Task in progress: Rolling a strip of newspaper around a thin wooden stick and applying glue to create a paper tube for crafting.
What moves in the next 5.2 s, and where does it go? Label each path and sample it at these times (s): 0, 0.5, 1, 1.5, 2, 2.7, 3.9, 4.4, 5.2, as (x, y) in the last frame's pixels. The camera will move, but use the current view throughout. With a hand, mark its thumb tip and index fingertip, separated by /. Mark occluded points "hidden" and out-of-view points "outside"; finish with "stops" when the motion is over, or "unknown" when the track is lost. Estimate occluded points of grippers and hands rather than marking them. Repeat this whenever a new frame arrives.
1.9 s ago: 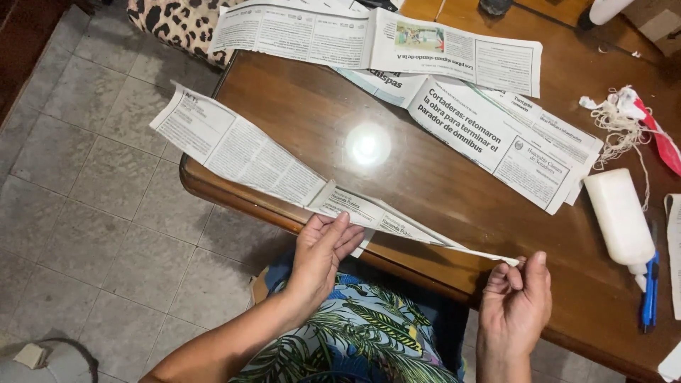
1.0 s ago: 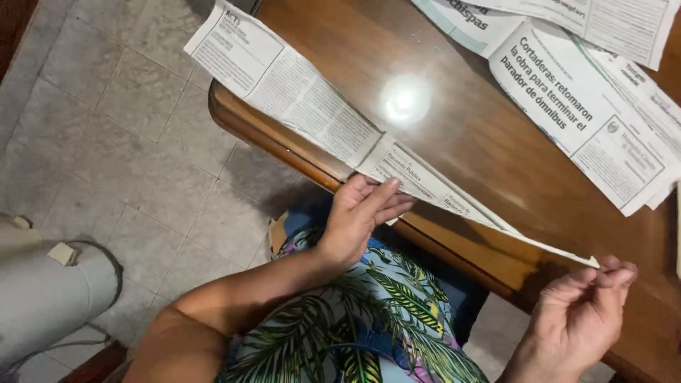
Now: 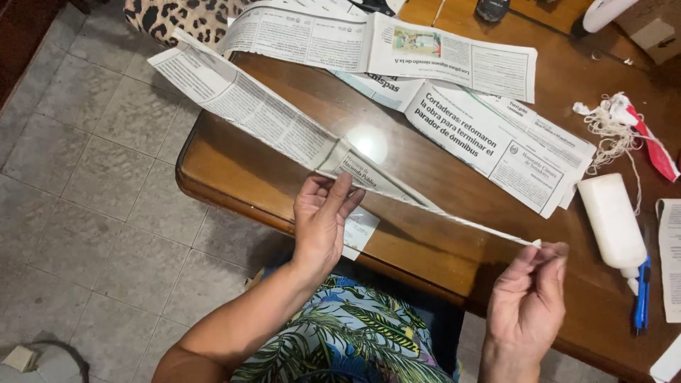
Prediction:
newspaper strip rolled around a thin stick: (340, 162) (351, 161) (360, 170) (367, 164) (361, 165) (367, 170) (358, 175) (358, 173) (352, 174)
left hand: (344, 182)/(339, 180) (345, 173)/(338, 172) (333, 177)/(338, 175) (339, 175)/(331, 169) (343, 177)/(333, 166) (347, 177)/(336, 166) (348, 178)/(339, 169) (336, 170)/(335, 176) (339, 172)/(336, 168)
right hand: (556, 262)/(562, 246) (581, 267)/(588, 263) (587, 277)/(598, 273) (589, 271)/(602, 265) (594, 271)/(584, 270) (589, 269)/(607, 262) (595, 268)/(598, 265) (583, 265)/(586, 261) (598, 270)/(591, 273)

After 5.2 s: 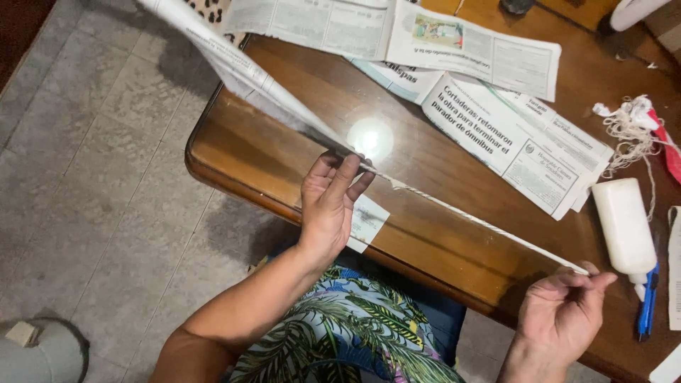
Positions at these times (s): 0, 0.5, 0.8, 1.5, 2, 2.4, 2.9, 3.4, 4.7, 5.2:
newspaper strip rolled around a thin stick: (364, 165) (371, 169) (374, 172) (369, 165) (379, 167) (384, 171) (386, 160) (394, 176) (408, 181) (419, 185)
left hand: (353, 163)/(350, 159) (357, 165)/(351, 159) (358, 166)/(352, 160) (330, 147)/(327, 147) (340, 150)/(337, 144) (345, 152)/(341, 148) (335, 141)/(325, 128) (321, 138)/(318, 132) (322, 138)/(313, 130) (326, 138)/(314, 137)
right hand: (609, 275)/(601, 278) (614, 281)/(622, 276) (631, 288)/(620, 289) (617, 278)/(607, 283) (625, 286)/(641, 281) (637, 289)/(640, 287) (620, 280)/(623, 278) (633, 289)/(638, 283) (639, 295)/(643, 288) (654, 305)/(643, 294)

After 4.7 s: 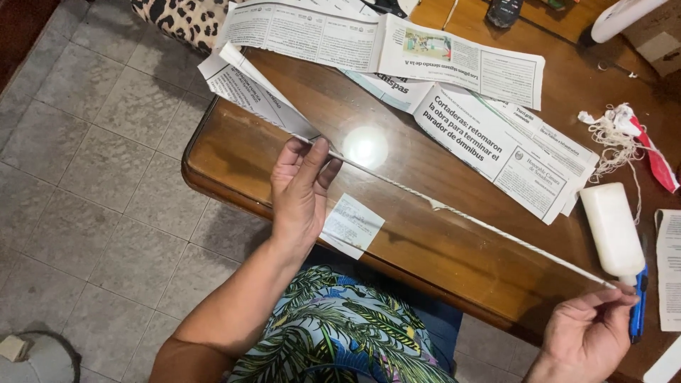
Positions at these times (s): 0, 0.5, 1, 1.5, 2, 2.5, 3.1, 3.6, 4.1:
newspaper strip rolled around a thin stick: (404, 188) (415, 192) (417, 188) (415, 197) (418, 191) (424, 200) (424, 193) (424, 198) (419, 195)
left hand: (320, 147)/(312, 140) (324, 148)/(313, 147) (311, 139)/(305, 138) (297, 133)/(294, 129) (304, 132)/(301, 133) (302, 130)/(295, 130) (300, 130)/(296, 132) (295, 127)/(293, 130) (285, 127)/(289, 120)
right hand: (631, 296)/(634, 290) (645, 306)/(634, 296) (629, 301)/(638, 292) (643, 305)/(632, 304) (634, 301)/(637, 300) (645, 303)/(636, 301) (639, 304)/(646, 300) (647, 304)/(638, 301) (624, 298)/(633, 299)

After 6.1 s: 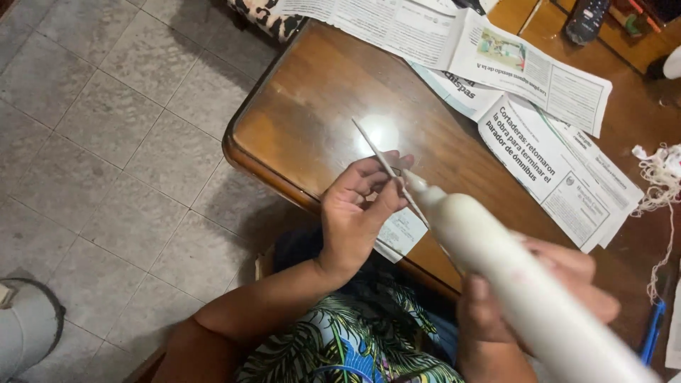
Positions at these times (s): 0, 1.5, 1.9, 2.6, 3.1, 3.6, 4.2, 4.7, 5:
newspaper strip rolled around a thin stick: (413, 204) (423, 215) (423, 213) (429, 236) (468, 242) (483, 248) (498, 253) (493, 254) (499, 258)
white plastic glue bottle: (527, 293) (554, 289) (554, 284) (546, 180) stops
left hand: (400, 186)/(398, 161) (412, 191)/(412, 164) (413, 190)/(415, 163) (382, 160)/(375, 142) (393, 165)/(386, 145) (397, 174)/(395, 163) (397, 174)/(400, 168) (393, 182)/(393, 173) (386, 178)/(381, 174)
right hand: (482, 270)/(556, 256) (504, 270)/(588, 266) (507, 274)/(596, 270) (555, 195)/(531, 190) (450, 236)/(460, 229) (473, 246)/(471, 233) (485, 245)/(481, 239) (473, 251)/(481, 241) (482, 251)/(471, 246)

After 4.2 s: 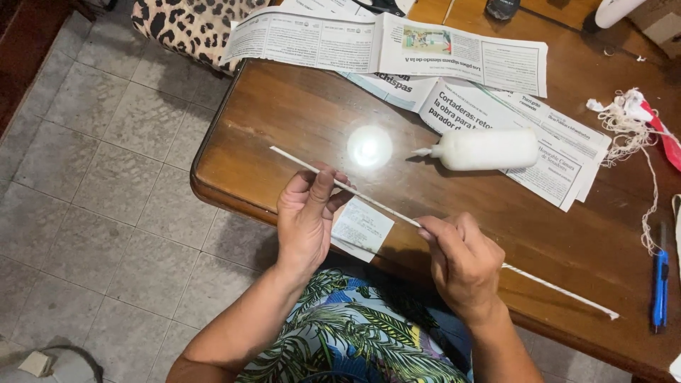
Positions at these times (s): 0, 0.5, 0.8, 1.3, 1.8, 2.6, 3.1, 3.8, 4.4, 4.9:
newspaper strip rolled around a thin stick: (436, 231) (430, 233) (436, 235) (390, 198) (382, 204) (369, 199) (320, 179) (334, 182) (317, 183) (278, 185)
left hand: (325, 177)/(329, 171) (320, 185)/(321, 178) (316, 183)/(315, 180) (256, 147)/(256, 145) (218, 138)/(221, 130) (392, 211)/(400, 205) (385, 205)/(389, 206) (385, 205)/(388, 204) (370, 205)/(373, 205) (327, 194)/(333, 191)
right hand: (428, 226)/(424, 222) (416, 234)/(421, 224) (417, 232)/(409, 230) (475, 236)/(504, 194) (500, 241)/(492, 233) (461, 228)/(459, 210) (486, 192)/(485, 149) (420, 213)/(411, 201) (493, 181)/(498, 150) (502, 170)/(508, 140)

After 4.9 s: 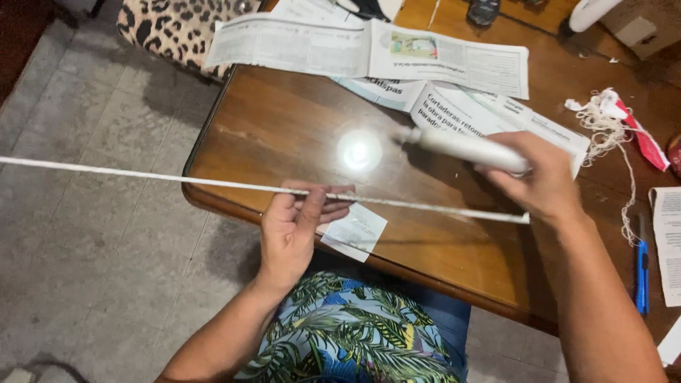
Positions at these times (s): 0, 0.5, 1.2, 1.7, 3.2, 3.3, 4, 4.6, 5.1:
newspaper strip rolled around a thin stick: (271, 188) (296, 217) (298, 219) (279, 198) (259, 168) (247, 152) (252, 179) (273, 168) (286, 168)
white plastic glue bottle: (470, 149) (481, 183) (510, 270) (552, 233) (488, 206) stops
left hand: (320, 195)/(326, 193) (328, 211)/(333, 203) (331, 214)/(336, 205) (306, 196)/(314, 188) (353, 220)/(342, 205) (354, 223)/(345, 208) (334, 216)/(333, 209) (245, 158)/(244, 152) (243, 158)/(249, 149)

